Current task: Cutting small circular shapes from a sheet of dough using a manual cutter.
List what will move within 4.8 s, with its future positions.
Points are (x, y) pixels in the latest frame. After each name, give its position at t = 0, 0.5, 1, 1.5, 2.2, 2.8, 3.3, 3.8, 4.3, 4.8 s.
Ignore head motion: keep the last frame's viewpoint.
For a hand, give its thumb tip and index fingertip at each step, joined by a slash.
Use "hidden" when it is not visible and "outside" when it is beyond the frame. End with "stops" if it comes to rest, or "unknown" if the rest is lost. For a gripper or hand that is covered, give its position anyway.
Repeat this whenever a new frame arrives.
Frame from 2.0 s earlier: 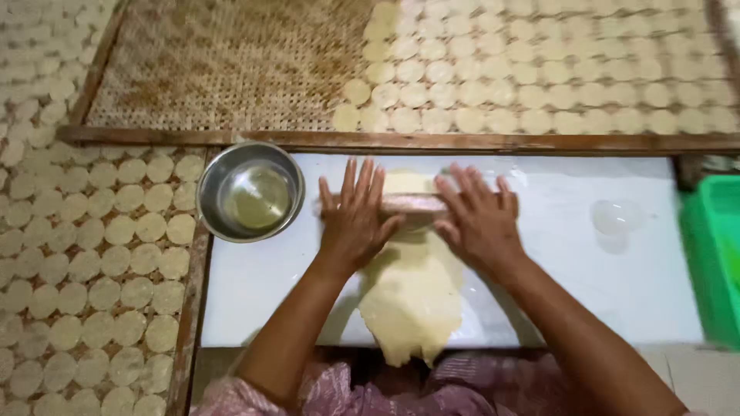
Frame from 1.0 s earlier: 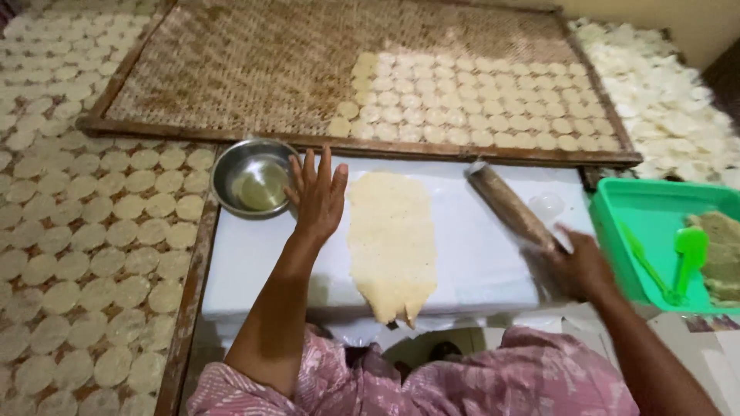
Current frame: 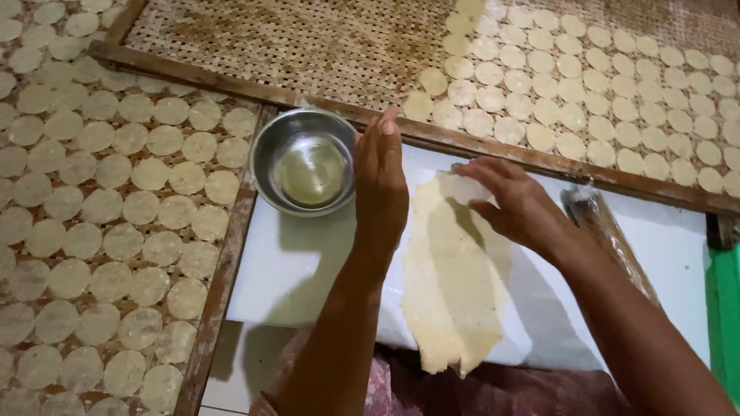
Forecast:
small translucent plastic cup cutter: (468, 188) (430, 178) (432, 178) (433, 179) (437, 184) (433, 180) (451, 176) (489, 179) (476, 184) (471, 183)
left hand: (392, 128)/(397, 107) (386, 121)/(394, 103) (390, 119)/(396, 102) (400, 126)/(403, 111) (401, 128)/(404, 112) (401, 127)/(404, 111) (406, 134)/(405, 115) (399, 123)/(400, 109) stops
right hand: (475, 206)/(460, 173) (448, 196)/(429, 167) (448, 199)/(431, 170) (438, 194)/(441, 163) (448, 197)/(427, 177) (440, 196)/(432, 166) (451, 196)/(442, 161) (492, 199)/(477, 166) (481, 203)/(463, 172) (475, 202)/(471, 166)

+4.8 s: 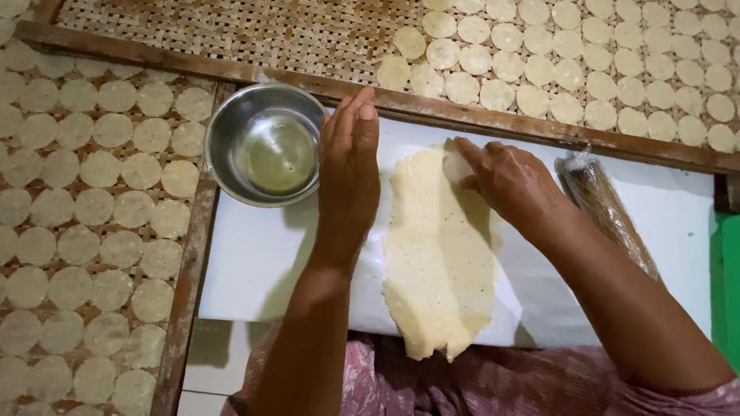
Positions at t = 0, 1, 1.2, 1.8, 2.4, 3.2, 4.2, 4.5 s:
small translucent plastic cup cutter: (459, 166) (465, 167) (466, 165) (462, 165) (466, 161) (418, 195) (419, 188) (420, 189)
left hand: (370, 110)/(375, 91) (372, 107)/(378, 85) (371, 101)/(378, 81) (372, 106)/(375, 87) (365, 108)/(373, 83) (367, 110)/(377, 88) (383, 102)/(388, 78) (381, 101)/(389, 77)
right hand: (466, 184)/(461, 144) (484, 178)/(459, 150) (480, 178)/(454, 155) (471, 182)/(460, 151) (471, 179)/(463, 136) (424, 210)/(409, 171) (440, 207)/(403, 184) (441, 205)/(408, 186)

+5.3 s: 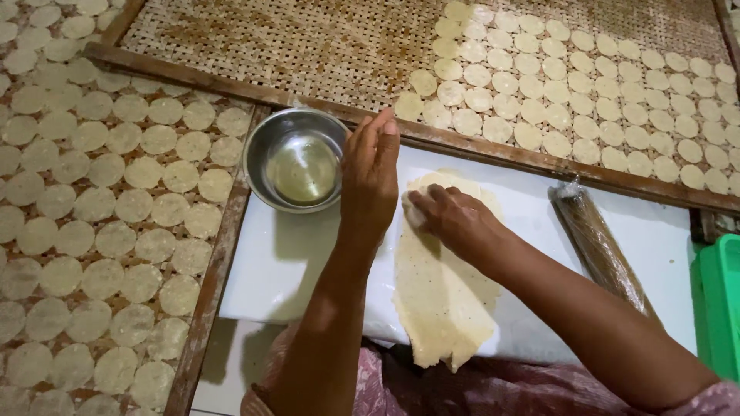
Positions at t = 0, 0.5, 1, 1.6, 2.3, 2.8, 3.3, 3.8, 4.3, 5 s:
small translucent plastic cup cutter: (417, 209) (419, 208) (512, 191) (437, 211) (425, 214) (425, 215) (427, 214) (424, 211) (487, 202) (468, 208)
left hand: (392, 131)/(395, 114) (397, 131)/(399, 114) (403, 136)/(405, 117) (400, 134)/(402, 117) (401, 137)/(402, 121) (405, 141)/(399, 124) (408, 141)/(403, 123) stops
right hand: (445, 215)/(419, 212) (426, 222)/(424, 193) (515, 206)/(512, 166) (444, 231)/(423, 194) (436, 229)/(414, 195) (461, 206)/(446, 211) (434, 227)/(438, 191) (438, 230)/(411, 201) (491, 225)/(479, 185) (473, 230)/(461, 189)

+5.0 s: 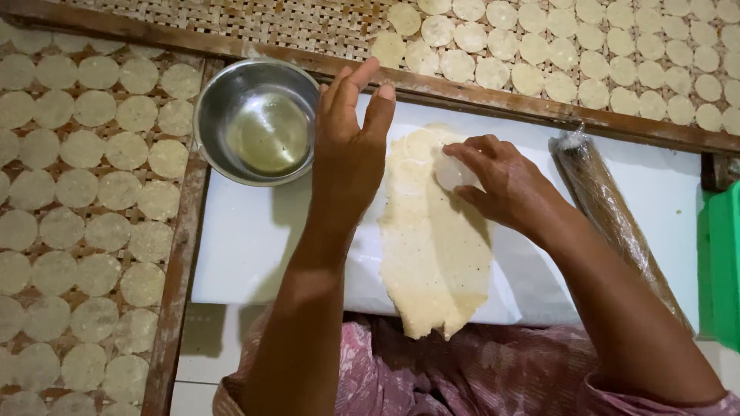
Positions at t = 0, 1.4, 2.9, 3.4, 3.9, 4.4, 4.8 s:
small translucent plastic cup cutter: (456, 171) (412, 182) (415, 179) (470, 141) (473, 165) (459, 173) (450, 177)
left hand: (386, 98)/(381, 67) (388, 101)/(376, 72) (403, 121)/(387, 70) (411, 128)/(396, 75) (410, 128)/(395, 79) (415, 137)/(402, 87) (416, 135)/(402, 88)
right hand: (461, 196)/(447, 150) (442, 173)/(408, 153) (449, 161)/(441, 169) (476, 165)/(473, 116) (479, 188)/(469, 141) (468, 196)/(455, 154) (459, 195)/(446, 156)

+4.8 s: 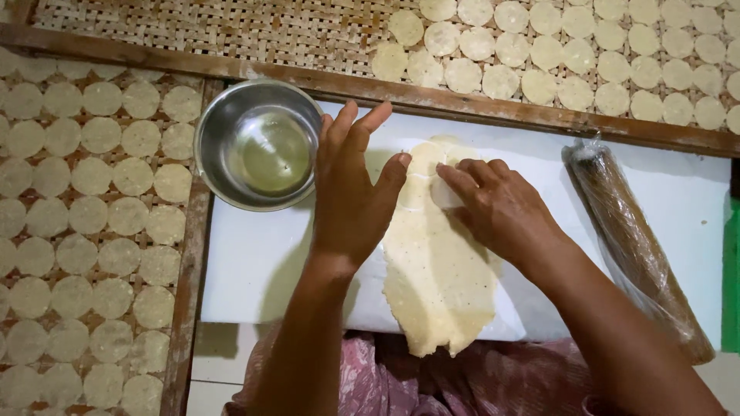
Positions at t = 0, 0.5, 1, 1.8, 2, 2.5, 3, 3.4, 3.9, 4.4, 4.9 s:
small translucent plastic cup cutter: (449, 191) (446, 189) (446, 189) (442, 192) (441, 189) (452, 185) (530, 178) (549, 165) (492, 180) (484, 184) (480, 180)
left hand: (403, 160)/(388, 110) (406, 159)/(390, 108) (407, 164)/(393, 113) (402, 167)/(387, 113) (401, 166)/(387, 113) (409, 167)/(402, 112) (408, 163)/(400, 110) (394, 160)/(396, 109) (402, 161)/(400, 108) stops
right hand: (458, 210)/(443, 170) (465, 197)/(444, 168) (450, 211)/(449, 159) (460, 202)/(433, 177) (453, 206)/(438, 171) (446, 198)/(455, 164) (530, 201)/(535, 141) (555, 188)/(561, 136) (499, 204)/(489, 162) (490, 202)/(479, 165) (489, 194)/(479, 163)

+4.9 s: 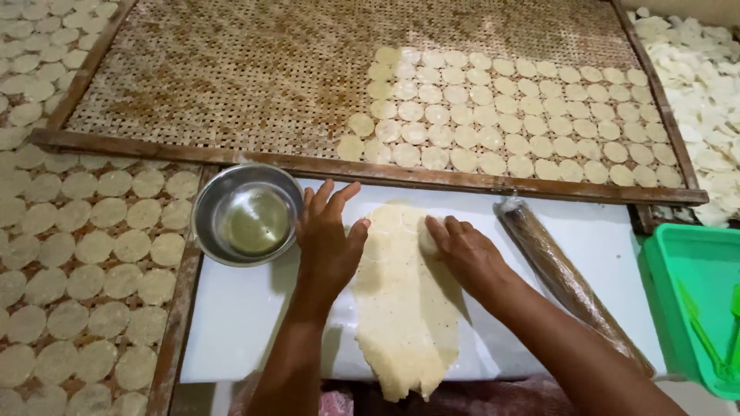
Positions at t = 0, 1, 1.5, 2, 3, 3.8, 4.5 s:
small translucent plastic cup cutter: (432, 238) (430, 241) (429, 236) (431, 235) (439, 230) (382, 269) (381, 273)
right hand: (442, 249)/(430, 225) (444, 246)/(418, 228) (471, 239)/(428, 246) (431, 253)/(433, 235) (442, 250)/(433, 214) (392, 271)/(383, 258) (388, 295)/(377, 249)

